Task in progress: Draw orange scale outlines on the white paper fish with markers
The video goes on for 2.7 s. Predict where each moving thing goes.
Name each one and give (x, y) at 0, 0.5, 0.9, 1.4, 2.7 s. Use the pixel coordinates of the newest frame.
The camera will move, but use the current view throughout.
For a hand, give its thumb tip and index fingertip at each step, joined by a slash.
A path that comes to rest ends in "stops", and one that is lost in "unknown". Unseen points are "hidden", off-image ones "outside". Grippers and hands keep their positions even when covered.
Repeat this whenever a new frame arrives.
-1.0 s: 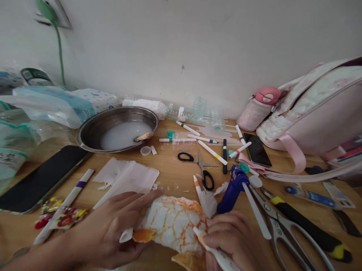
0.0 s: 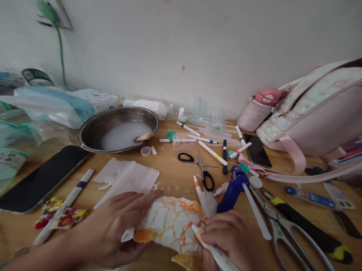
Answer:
white marker with orange band and tip: (215, 252) (211, 255) (204, 259) (203, 261) (211, 255)
left hand: (143, 231)/(160, 209) (143, 230)/(152, 221) (143, 230)/(147, 225) (144, 230)/(142, 231) (145, 230)/(144, 229)
right hand: (207, 234)/(204, 239) (201, 244)/(197, 249) (199, 248)/(196, 255) (200, 250)/(198, 258) (204, 243)/(201, 245)

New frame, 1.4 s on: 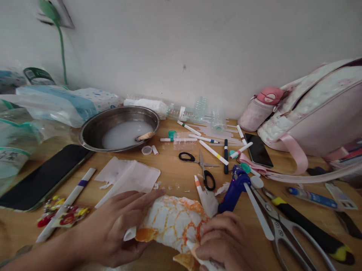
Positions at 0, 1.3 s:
white marker with orange band and tip: (205, 260) (213, 255)
right hand: (202, 250)/(199, 257) (206, 243)/(202, 245)

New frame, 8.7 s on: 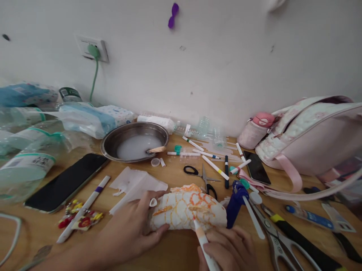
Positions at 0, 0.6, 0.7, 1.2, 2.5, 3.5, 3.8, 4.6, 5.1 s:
white marker with orange band and tip: hidden (210, 256) (209, 255) (210, 256) (211, 257) (216, 256) (217, 256) (216, 260) (219, 260)

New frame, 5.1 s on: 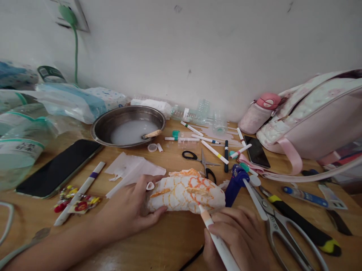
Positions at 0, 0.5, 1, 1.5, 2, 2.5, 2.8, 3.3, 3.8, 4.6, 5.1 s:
white marker with orange band and tip: (218, 240) (220, 241) (224, 241) (216, 239) (220, 241) (224, 237) (223, 238) (225, 239) (229, 239) (232, 239) (241, 242)
white marker cap: (150, 186) (150, 186) (150, 186) (150, 186) (150, 185) (150, 185) (150, 185) (149, 186) (149, 185) (149, 185) (142, 177)
left hand: (160, 202)/(159, 182) (160, 202)/(159, 183) (158, 203)/(159, 183) (160, 202)/(159, 183) (159, 202)/(158, 184) (160, 201)/(159, 182) (159, 202)/(159, 182) (160, 201)/(158, 182) (158, 201)/(158, 182) (159, 201)/(158, 181) (158, 197)/(152, 186)
right hand: (215, 220)/(210, 230) (217, 224)/(214, 235) (219, 224)/(215, 233) (215, 221)/(210, 230) (218, 224)/(213, 235) (218, 215)/(214, 223) (217, 221)/(214, 229) (222, 224)/(219, 233) (223, 220)/(218, 229) (229, 224)/(224, 234) (217, 225)/(219, 226)

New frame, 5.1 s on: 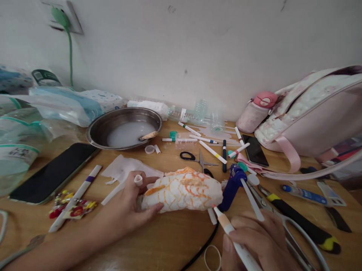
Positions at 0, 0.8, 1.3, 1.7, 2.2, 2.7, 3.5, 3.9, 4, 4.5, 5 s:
white marker with orange band and tip: (238, 244) (228, 233) (227, 235) (228, 234) (226, 234) (224, 236) (224, 236) (223, 235) (223, 235) (226, 237) (232, 238)
left hand: (155, 199)/(149, 189) (158, 196)/(149, 191) stops
right hand: (214, 227)/(216, 228) (223, 217)/(221, 220) (221, 219)/(220, 223) (219, 217)/(218, 219) (218, 216)/(217, 219) (219, 220)/(217, 224) (221, 221)/(218, 226) (219, 218)/(216, 222) (219, 218)/(216, 222) (221, 220)/(218, 225) (224, 219)/(222, 225)

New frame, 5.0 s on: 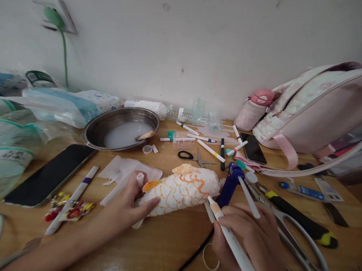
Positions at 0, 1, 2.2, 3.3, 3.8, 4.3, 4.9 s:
white marker with orange band and tip: (229, 236) (221, 237) (223, 239) (221, 238) (217, 238) (211, 236) (210, 238)
left hand: (158, 195)/(147, 191) (157, 204)/(150, 191) stops
right hand: (221, 218)/(219, 224) (217, 219)/(215, 225) (218, 224)/(215, 229) (217, 223)/(213, 228) (216, 224)/(211, 232) (207, 219)/(204, 224) (208, 218)/(203, 227)

